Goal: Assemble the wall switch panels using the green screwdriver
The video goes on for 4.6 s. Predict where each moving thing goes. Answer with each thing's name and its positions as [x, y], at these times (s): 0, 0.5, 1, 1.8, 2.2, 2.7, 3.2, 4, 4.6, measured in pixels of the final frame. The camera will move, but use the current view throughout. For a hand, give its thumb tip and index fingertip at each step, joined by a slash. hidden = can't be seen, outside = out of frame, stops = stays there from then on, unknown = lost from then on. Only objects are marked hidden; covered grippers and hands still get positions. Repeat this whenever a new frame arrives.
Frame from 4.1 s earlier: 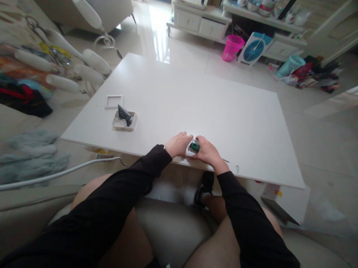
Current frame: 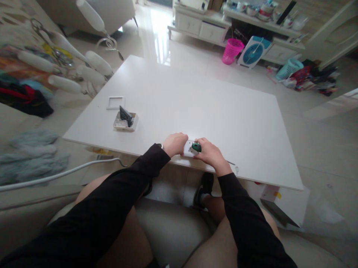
green screwdriver: [197, 147] [201, 137] [203, 134] [190, 128] [185, 120] [185, 120] [190, 121] [192, 121] [193, 123]
assembled white wall switch: [190, 148] [192, 149] [197, 148] [196, 148] stops
left hand: [182, 155]/[184, 144] [184, 156]/[185, 145] [193, 155]/[196, 142] [193, 125]/[193, 128] [184, 121]/[186, 123] [183, 120]/[187, 122] [187, 123]/[191, 122] [188, 126]/[193, 123] [189, 129]/[193, 124]
right hand: [194, 156]/[194, 145] [202, 142]/[200, 135] [203, 138]/[199, 133] [199, 140]/[193, 132] [189, 149]/[198, 139] [192, 153]/[196, 141] stops

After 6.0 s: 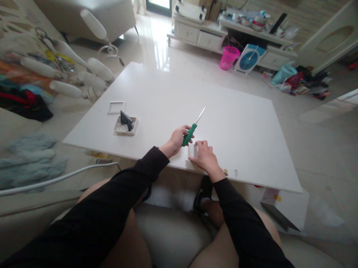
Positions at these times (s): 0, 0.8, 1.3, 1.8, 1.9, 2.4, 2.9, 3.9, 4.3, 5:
green screwdriver: [192, 129] [193, 129] [193, 129] [193, 129] [193, 129] [193, 129] [193, 128] [200, 126] [200, 128] [197, 127]
assembled white wall switch: [194, 151] [194, 151] [194, 151] [194, 151] [194, 151] [194, 151] [193, 150] [263, 142] [276, 156] [278, 167]
left hand: [189, 135]/[193, 131] [189, 133]/[192, 131] [190, 132]/[192, 131] [189, 133]/[193, 131] [189, 133]/[192, 131] [189, 133]/[192, 132] [190, 131]/[193, 130] [197, 129]/[200, 128] [198, 132]/[201, 130] [195, 130]/[197, 129]
right hand: [190, 157]/[195, 145] [192, 157]/[195, 145] [191, 158]/[195, 145] [191, 158]/[195, 145] [191, 158]/[195, 145] [192, 158]/[195, 145] [191, 157]/[197, 142] [257, 145]/[270, 137] [273, 157]/[287, 150] [261, 149]/[269, 139]

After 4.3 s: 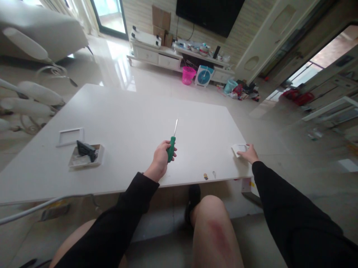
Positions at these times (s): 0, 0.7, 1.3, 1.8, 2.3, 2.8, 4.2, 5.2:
green screwdriver: [173, 143] [169, 143] [158, 147] [171, 147] [179, 144] [185, 140] [194, 134] [196, 137]
assembled white wall switch: [239, 150] [243, 159] stops
open switch back box: [87, 158] [87, 158] [87, 158] [92, 156] [97, 154] [151, 154] [171, 159] [170, 157]
black switch plate: [86, 150] [86, 150] [86, 150] [88, 149] [90, 148] [154, 147] [170, 150] [169, 148]
white square switch frame: [70, 137] [70, 137] [70, 137] [70, 137] [70, 137] [70, 137] [109, 139] [186, 135]
left hand: [171, 146]/[174, 144] [168, 146]/[170, 145] [156, 151]/[152, 146] [112, 150]/[88, 136] [107, 161]/[82, 145] [161, 158]/[147, 141] [113, 144]/[113, 142] [168, 152]/[163, 141]
right hand: [238, 152]/[246, 144] [228, 148]/[231, 138] [158, 159]/[152, 150] [161, 146]/[165, 144] [170, 142]/[172, 140] [176, 138]/[179, 137] [187, 133]/[188, 131] [188, 135]/[191, 133]

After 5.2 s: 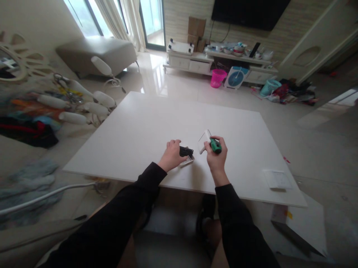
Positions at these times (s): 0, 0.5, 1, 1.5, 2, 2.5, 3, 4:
green screwdriver: [215, 145] [220, 158] [225, 158] [217, 162] [214, 156] [209, 157] stops
black switch plate: [186, 152] [190, 157] [194, 161] [193, 157] [182, 146] [170, 157] [172, 152] [165, 152]
white square switch frame: [204, 141] [208, 158] [211, 160] [205, 161] [204, 160] stops
white switch rocker: hidden hidden hidden hidden [183, 149] [173, 169] [185, 187] hidden
white switch rocker: hidden hidden hidden hidden [184, 144] [172, 159] [174, 157] [171, 165]
left hand: [185, 156]/[182, 144] [186, 162]/[189, 153] [192, 167]/[193, 162] [194, 161]/[196, 157] [185, 147]/[184, 143] [176, 159]/[174, 155] [174, 154]/[169, 146] [187, 188]/[192, 184]
right hand: [206, 142]/[210, 140] [214, 156]/[217, 152] [218, 159]/[221, 155] [214, 164]/[214, 159] [208, 155]/[209, 153] [201, 157]/[203, 153] stops

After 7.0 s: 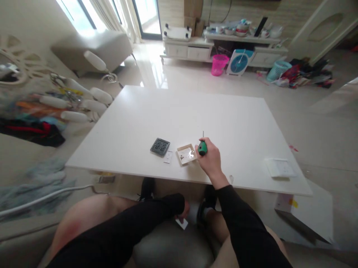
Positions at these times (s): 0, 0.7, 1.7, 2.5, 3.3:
green screwdriver: [203, 147] [203, 143] [208, 144] [195, 149] [203, 149]
open switch back box: [186, 154] [186, 154] [192, 147] [190, 152] [189, 152]
white switch rocker: [182, 222] [171, 152] hidden hidden hidden
left hand: [211, 208]/[210, 203] [169, 152]/[170, 150] [184, 157]/[191, 139] [177, 144]/[180, 142] [175, 141]/[172, 137]
right hand: [197, 146]/[198, 142] [196, 142]/[197, 139] [198, 143]/[204, 140] [188, 153]/[188, 147] [194, 148]/[200, 145]

